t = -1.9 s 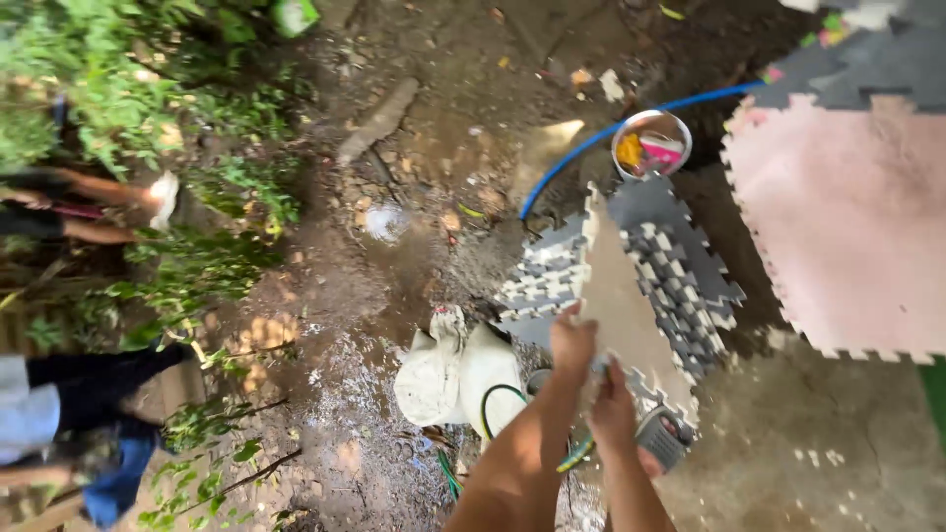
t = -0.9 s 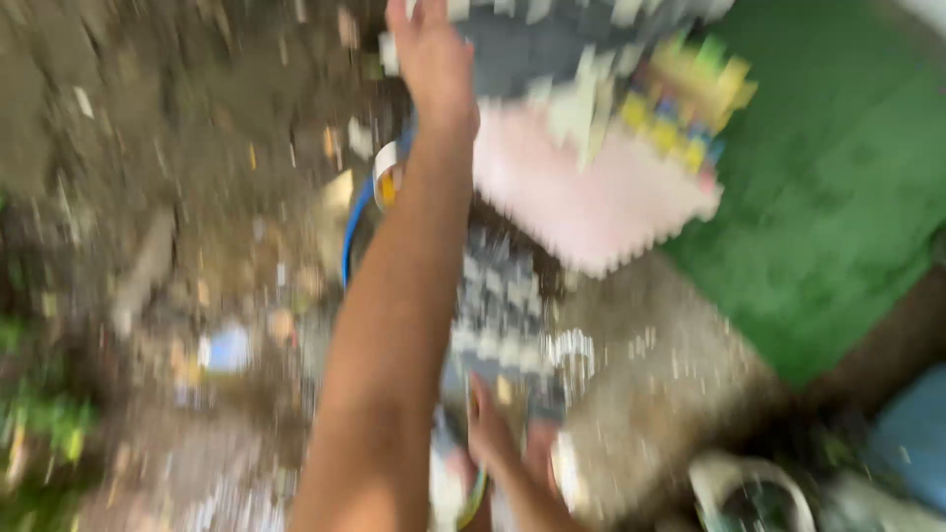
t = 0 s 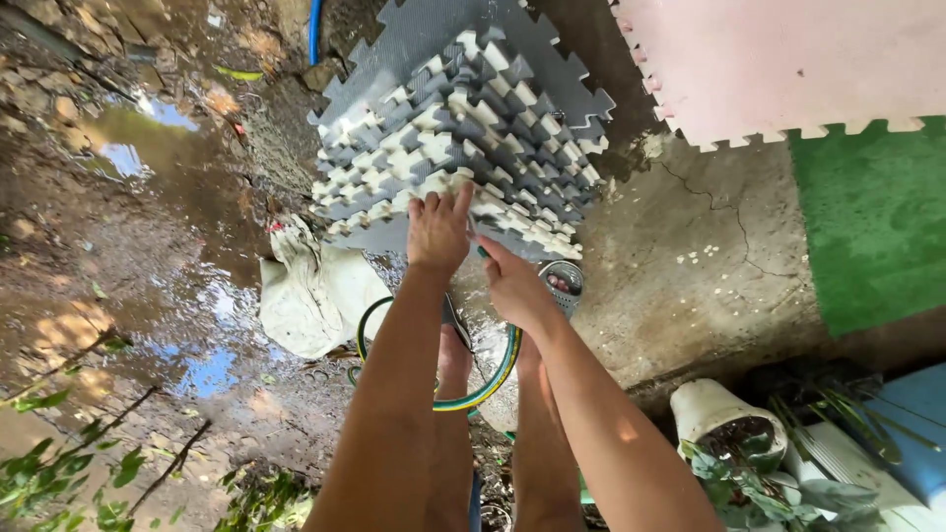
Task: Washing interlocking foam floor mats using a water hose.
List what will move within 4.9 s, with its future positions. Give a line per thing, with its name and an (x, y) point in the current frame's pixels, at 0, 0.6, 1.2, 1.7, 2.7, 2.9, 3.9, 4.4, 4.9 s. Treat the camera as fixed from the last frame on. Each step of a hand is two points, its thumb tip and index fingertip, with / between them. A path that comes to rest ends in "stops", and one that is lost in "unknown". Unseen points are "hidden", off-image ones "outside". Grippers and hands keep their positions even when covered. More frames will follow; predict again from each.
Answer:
green and yellow garden hose: (476, 398) (480, 397) (473, 392) (466, 386) (450, 443) (435, 435) hidden hidden hidden
cream triangular foam mats: (451, 204) (444, 211) (441, 219) (426, 212) (429, 256) (423, 258) outside hidden hidden
left hand: (464, 223)/(464, 185) (465, 233)/(461, 211) (471, 232)/(468, 213) (474, 257)/(460, 216) (441, 315)/(458, 294) (438, 311)/(454, 284) outside unknown
right hand: (488, 258)/(479, 232) (493, 268)/(484, 242) (496, 260)/(492, 235) (496, 251)/(492, 224) (465, 328)/(463, 304) (454, 342)/(446, 310) (490, 273)/(485, 243) (551, 324)/(540, 266) (492, 347)/(484, 313)

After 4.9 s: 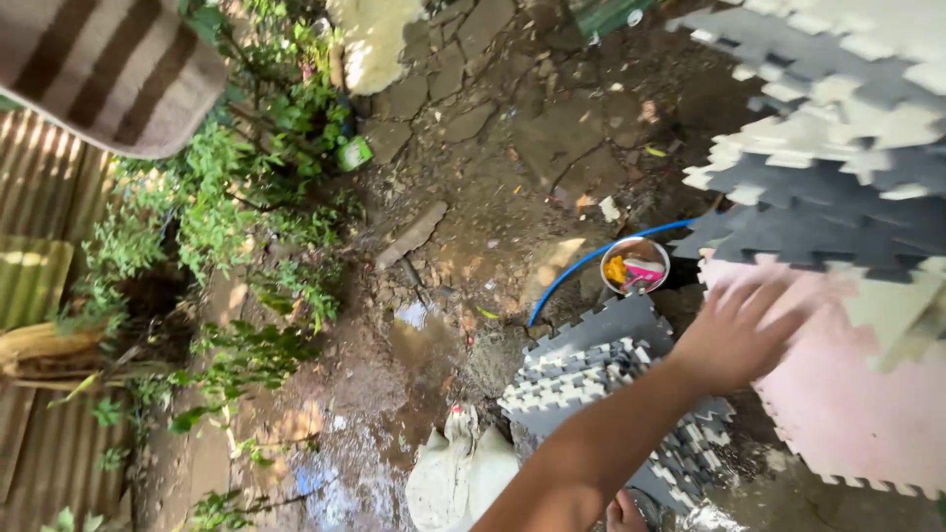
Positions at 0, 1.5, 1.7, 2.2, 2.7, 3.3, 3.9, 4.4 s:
green and yellow garden hose: hidden (572, 509) (586, 485) (587, 493) outside outside outside outside
bunch of cream and gray triangular foam mats: (569, 406) (592, 373) (590, 368) (593, 372) (579, 418) (578, 444) stops
left hand: (786, 348)/(809, 305) (605, 404)/(617, 380) (611, 387)/(627, 339) (619, 388)/(639, 360) (577, 452)/(612, 424) (559, 497)/(592, 480) (536, 498)/(571, 489) (551, 483)/(571, 445)
right hand: (606, 513)/(607, 487) (626, 414)/(633, 402) (637, 396)/(644, 384) (651, 396)/(657, 383) (595, 466)/(598, 450) (569, 492)/(578, 472) (569, 494)/(581, 470) (578, 500)/(586, 482)

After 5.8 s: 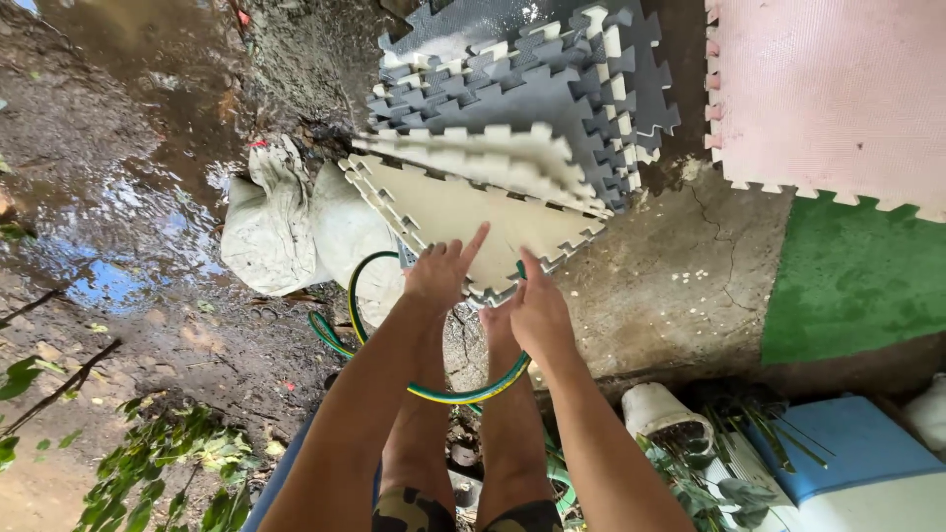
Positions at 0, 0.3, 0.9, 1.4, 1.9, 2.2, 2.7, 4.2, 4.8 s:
green and yellow garden hose: (470, 396) (467, 423) (451, 427) (463, 396) (470, 420) (470, 425) (475, 411) (476, 397) (518, 359)
bunch of cream and gray triangular foam mats: (473, 222) (471, 231) (467, 222) (468, 227) (468, 232) (471, 229) (469, 216) (463, 199) (488, 151)
left hand: (465, 300)/(484, 222) (446, 288)/(456, 253) (465, 294)/(462, 249) (476, 280)/(465, 208) (459, 297)/(441, 270) (478, 302)/(468, 253) (489, 270)/(462, 235) (482, 271)/(460, 219) (566, 160)/(539, 80)
right hand: (508, 290)/(522, 248) (503, 314)/(505, 279) (479, 311)/(478, 281) (506, 288)/(511, 253) (488, 304)/(498, 280) (489, 309)/(499, 280) (500, 293)/(503, 261) (496, 282)/(500, 230) (567, 228)/(586, 189)

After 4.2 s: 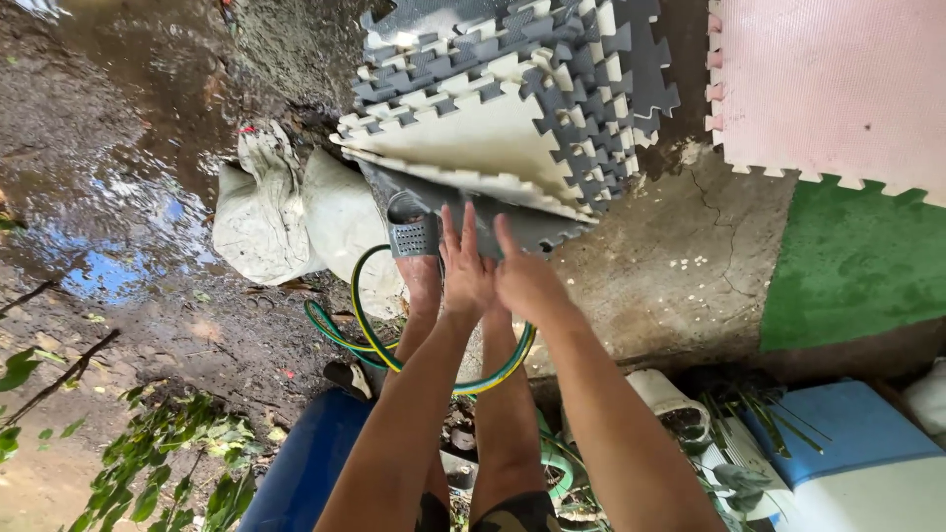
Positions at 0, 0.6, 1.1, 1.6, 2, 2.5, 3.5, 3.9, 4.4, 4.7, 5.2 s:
green and yellow garden hose: (480, 384) (522, 346) (520, 332) (466, 388) (468, 370) (466, 384) (480, 386) (463, 359) (485, 294) (497, 259) (514, 206)
bunch of cream and gray triangular foam mats: (466, 185) (492, 135) (496, 134) (481, 195) (477, 195) (480, 187) (485, 189) (485, 175) hidden hidden hidden
left hand: (485, 258)/(462, 205) (570, 143)/(542, 60) (530, 167)/(532, 104) (471, 264)/(495, 244) (461, 265)/(478, 242) (463, 263)/(488, 241) (469, 262)/(492, 233) (507, 223)/(512, 186) unknown
right hand: (499, 268)/(503, 216) (572, 213)/(591, 172) (580, 200)/(598, 162) (516, 296)/(512, 244) (523, 270)/(515, 259) (505, 273)/(502, 249) (506, 270)/(501, 253) (526, 247)/(536, 239) unknown

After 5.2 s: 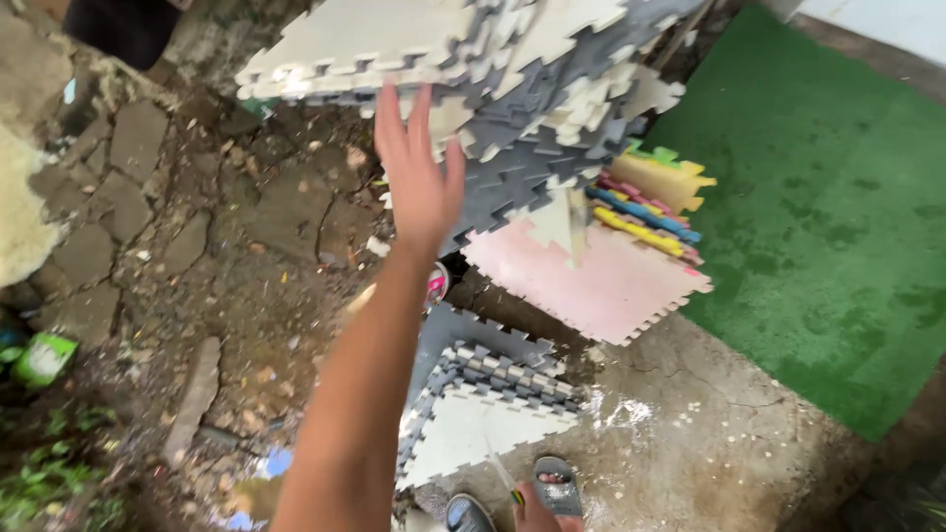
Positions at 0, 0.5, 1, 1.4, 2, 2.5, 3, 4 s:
green and yellow garden hose: (517, 499) outside outside outside outside outside outside outside
stack of gray and cream triangular foam mats: (476, 421) (476, 421) (480, 432) (489, 481) (488, 488) (482, 488) (488, 480) (487, 489)
left hand: (448, 152)/(422, 101) (477, 467)/(462, 427) (485, 434)/(469, 384) (492, 529)/(491, 489) outside outside outside outside/(508, 515)
right hand: (517, 502)/(517, 482) (503, 506)/(502, 489) (491, 458)/(495, 439) outside/(512, 506) (508, 511)/(506, 492) (502, 509)/(496, 499) (587, 475)/(581, 462) (528, 501)/(524, 497)

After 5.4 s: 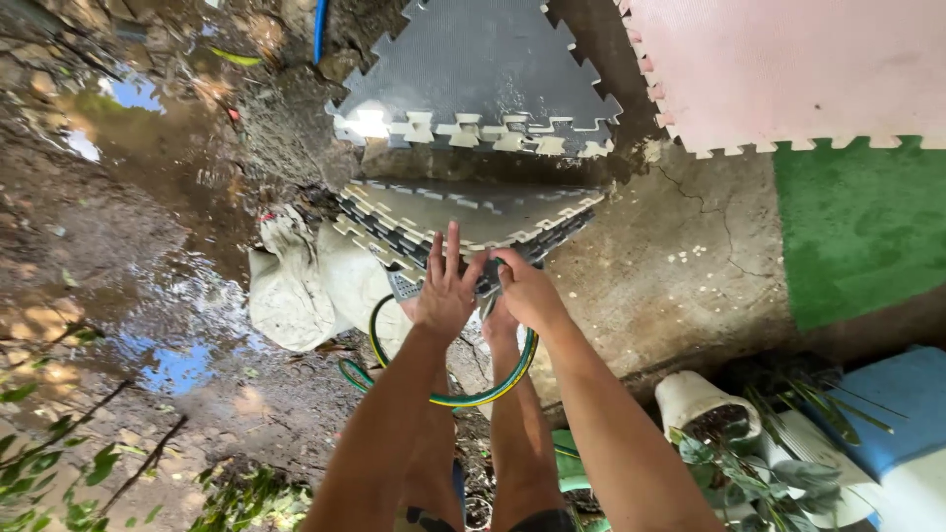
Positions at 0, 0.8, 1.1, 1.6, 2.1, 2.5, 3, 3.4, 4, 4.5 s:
green and yellow garden hose: (476, 399) (486, 389) (484, 373) (483, 406) (482, 402) (488, 410) (486, 414) (485, 420) (491, 395) (494, 397)
left hand: (465, 291)/(482, 248) (480, 291)/(474, 231) (482, 296)/(473, 231) (486, 289)/(473, 231) (482, 293)/(479, 233) (485, 291)/(479, 232) (490, 286)/(478, 215) (497, 288)/(477, 214) (487, 293)/(477, 241) (488, 284)/(463, 223)
right hand: (499, 266)/(492, 255) (528, 260)/(520, 247) (537, 245)/(530, 233) (506, 270)/(496, 259) (509, 262)/(498, 253) (507, 272)/(496, 265) (500, 280)/(495, 245) (500, 281)/(496, 264) (503, 249)/(500, 251) (522, 264)/(516, 248)

